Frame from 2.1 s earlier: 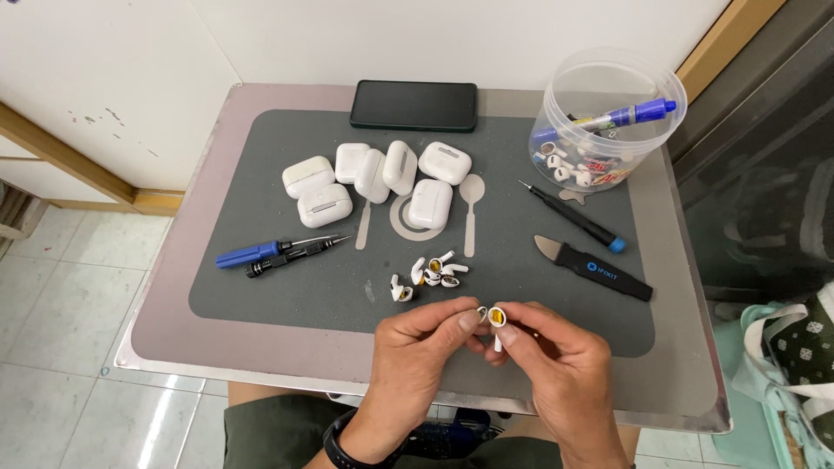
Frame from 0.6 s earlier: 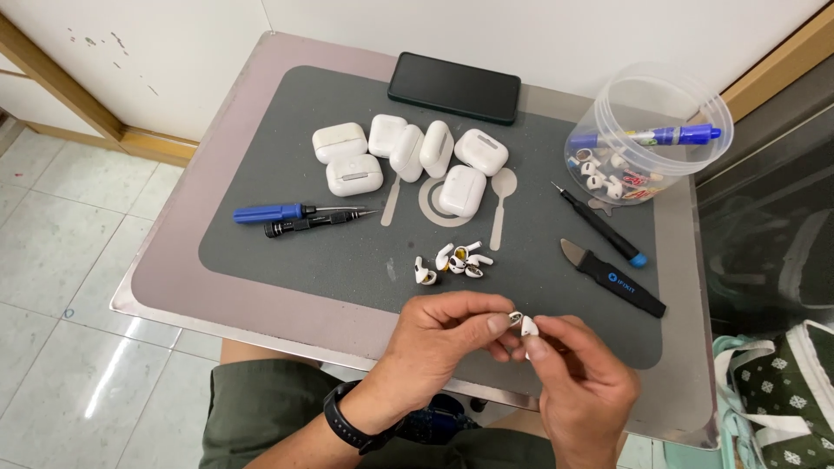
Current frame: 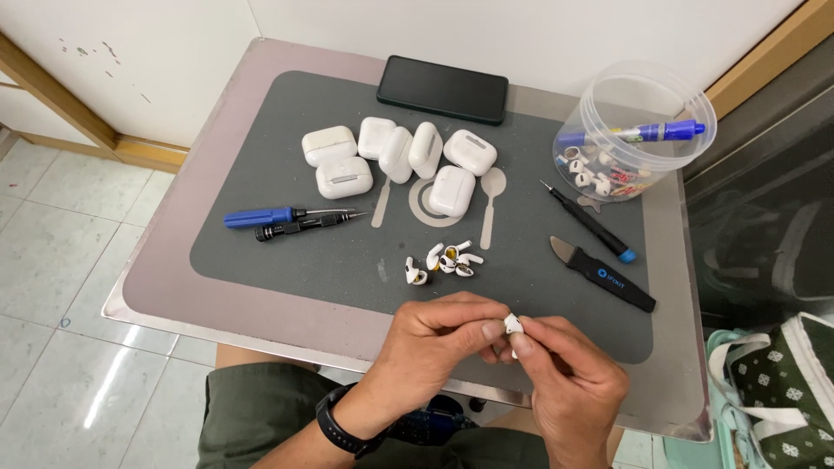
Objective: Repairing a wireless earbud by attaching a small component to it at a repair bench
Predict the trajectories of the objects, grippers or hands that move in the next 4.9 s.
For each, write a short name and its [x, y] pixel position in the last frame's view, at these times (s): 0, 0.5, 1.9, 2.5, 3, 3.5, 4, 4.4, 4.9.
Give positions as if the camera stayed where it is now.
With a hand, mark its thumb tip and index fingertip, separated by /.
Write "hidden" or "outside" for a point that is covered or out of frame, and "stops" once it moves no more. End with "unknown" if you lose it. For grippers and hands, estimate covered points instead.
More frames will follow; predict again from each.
white earbud with opened shell: [512, 327] [508, 323] [511, 326] [512, 318] [506, 315] [497, 315] [527, 329] stops
left hand: [498, 327]/[512, 316] [497, 322]/[507, 315] [500, 329]/[510, 312] [505, 320]/[514, 312] [495, 309]/[502, 306] [497, 318]/[501, 305] [516, 317]/[519, 313] [508, 325]/[518, 316] [508, 330]/[520, 323]
right hand: [515, 337]/[520, 320] [513, 335]/[515, 315] [515, 337]/[517, 315] [518, 326]/[510, 310] [518, 315]/[500, 304] [503, 348]/[501, 302] [522, 333]/[512, 331] [526, 326]/[520, 348] [527, 331]/[524, 358]

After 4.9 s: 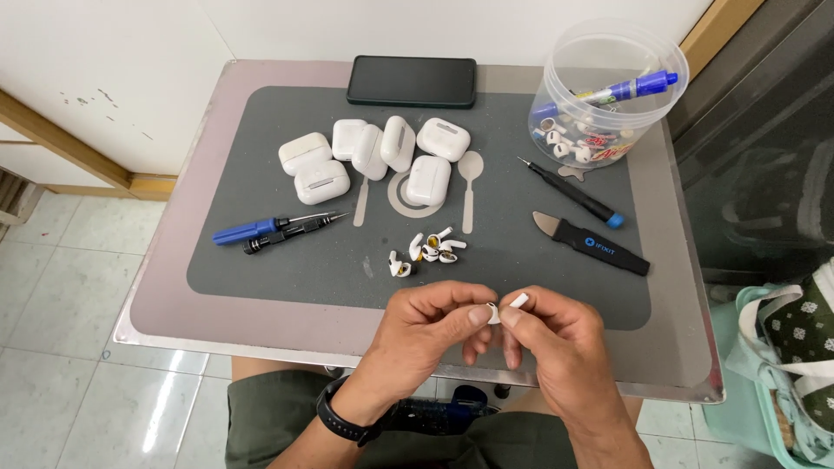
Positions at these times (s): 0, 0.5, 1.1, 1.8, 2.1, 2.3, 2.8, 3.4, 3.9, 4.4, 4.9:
white earbud with opened shell: [503, 310] [493, 303] [488, 299] [494, 303] stops
left hand: [485, 312]/[499, 303] [471, 302]/[490, 292] [466, 300]/[485, 285] [471, 305]/[487, 287] [469, 307]/[486, 291] [469, 307]/[488, 292] [476, 307]/[492, 291] [477, 308]/[492, 287] [480, 306]/[496, 300] [478, 305]/[493, 296] [475, 310]/[490, 296]
right hand: [508, 311]/[507, 338] [499, 305]/[491, 330] [491, 302]/[480, 322] [498, 303]/[488, 329] [500, 305]/[488, 329] [501, 306]/[490, 328] [499, 308]/[489, 329] [503, 298]/[495, 325] stops

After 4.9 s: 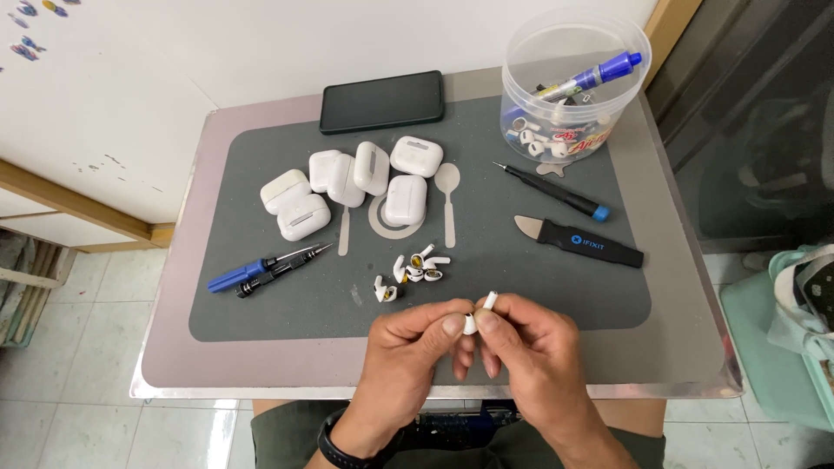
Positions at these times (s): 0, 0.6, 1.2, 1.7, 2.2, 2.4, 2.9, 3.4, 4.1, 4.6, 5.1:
right hand: [480, 314]/[477, 345] [477, 323]/[466, 343] [488, 322]/[478, 298] [479, 331]/[478, 307] [479, 330]/[480, 304] [473, 334]/[469, 309] [483, 331]/[469, 313] [483, 329]/[470, 315] [478, 305]/[459, 304] [489, 312]/[469, 312] [485, 338]/[472, 307]

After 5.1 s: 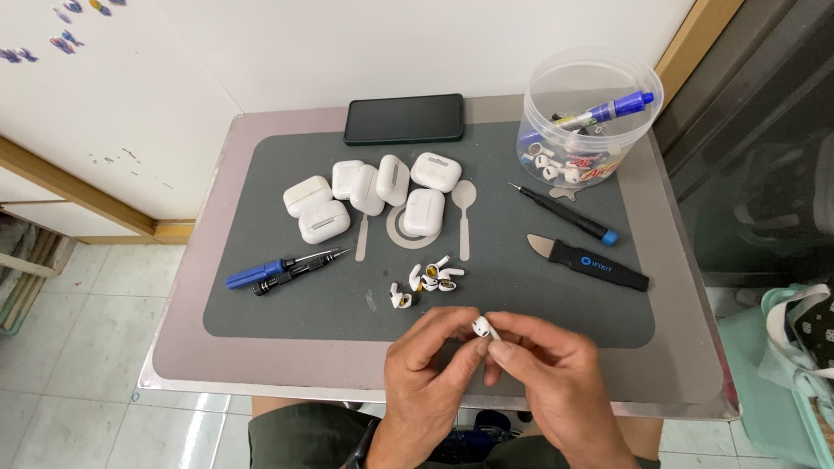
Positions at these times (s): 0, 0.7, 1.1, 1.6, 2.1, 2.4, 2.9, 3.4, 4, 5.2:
white earbud with opened shell: [483, 328] [484, 334] [485, 337] [493, 334] [493, 337] [499, 331] [500, 330] [490, 332] [493, 328] [599, 104]
left hand: [484, 339]/[485, 323] [500, 350]/[483, 311] [493, 338]/[488, 317] [498, 339]/[490, 308] [493, 345]/[492, 323] [501, 341]/[499, 310] [505, 348]/[498, 303] [476, 329]/[499, 311] [470, 328]/[481, 315] [487, 341]/[496, 318]
right hand: [496, 347]/[485, 318] [500, 347]/[490, 328] [504, 351]/[484, 329] [510, 344]/[489, 324] [510, 353]/[492, 331] [518, 347]/[495, 322] [520, 341]/[493, 316] [508, 342]/[484, 322] [495, 337]/[489, 323] [597, 105]/[590, 125]

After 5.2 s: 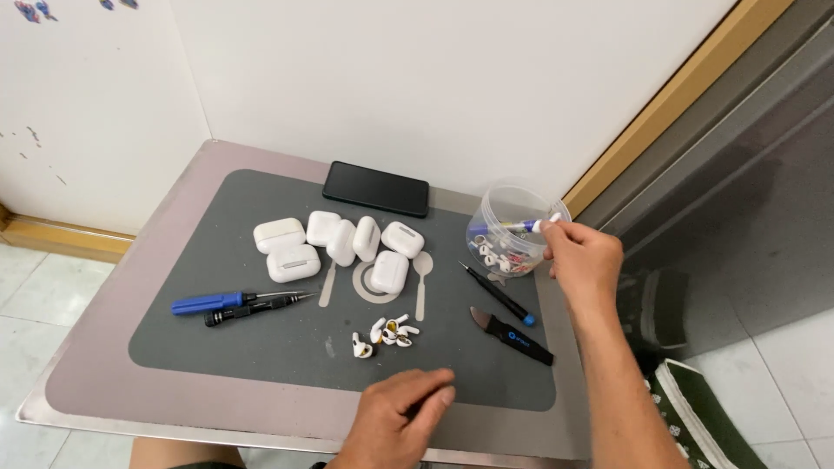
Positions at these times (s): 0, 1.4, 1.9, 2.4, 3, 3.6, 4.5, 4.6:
white earbud with exposed yellow insides: [378, 331] [452, 339] [464, 367] [464, 369] [464, 375] [460, 377] stops
left hand: [449, 393]/[455, 374] [425, 348]/[455, 330] [463, 386]/[457, 338] [473, 390]/[468, 358] [457, 391]/[464, 360] [456, 393]/[461, 359] [472, 389]/[469, 381] [469, 389]/[467, 381]
right hand: [545, 224]/[537, 235] [454, 366]/[470, 334] [472, 375]/[475, 357] [475, 377]/[469, 365] [484, 378]/[474, 366] [473, 383]/[464, 370] [471, 382]/[462, 373] [469, 384]/[460, 375]

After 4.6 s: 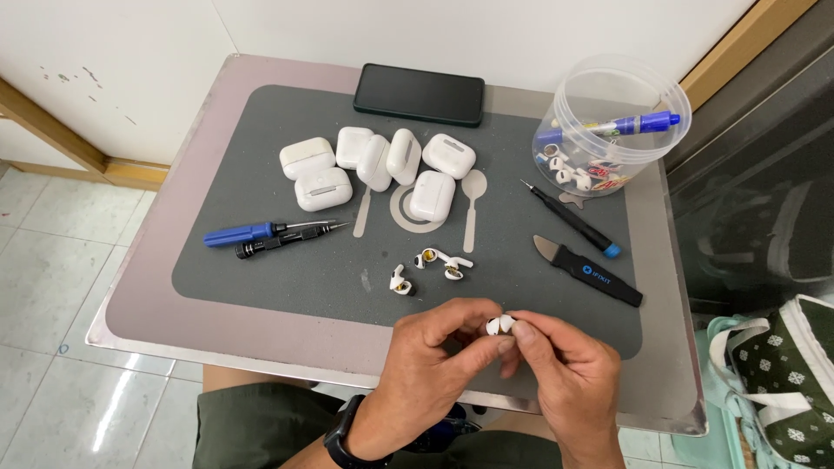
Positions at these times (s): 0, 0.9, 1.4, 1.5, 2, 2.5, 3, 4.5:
left hand: [514, 338]/[511, 329] [504, 339]/[500, 313] [497, 338]/[499, 308] [501, 337]/[504, 311] [496, 330]/[506, 305] [496, 333]/[503, 304] [502, 334]/[506, 306] [507, 344]/[513, 317]

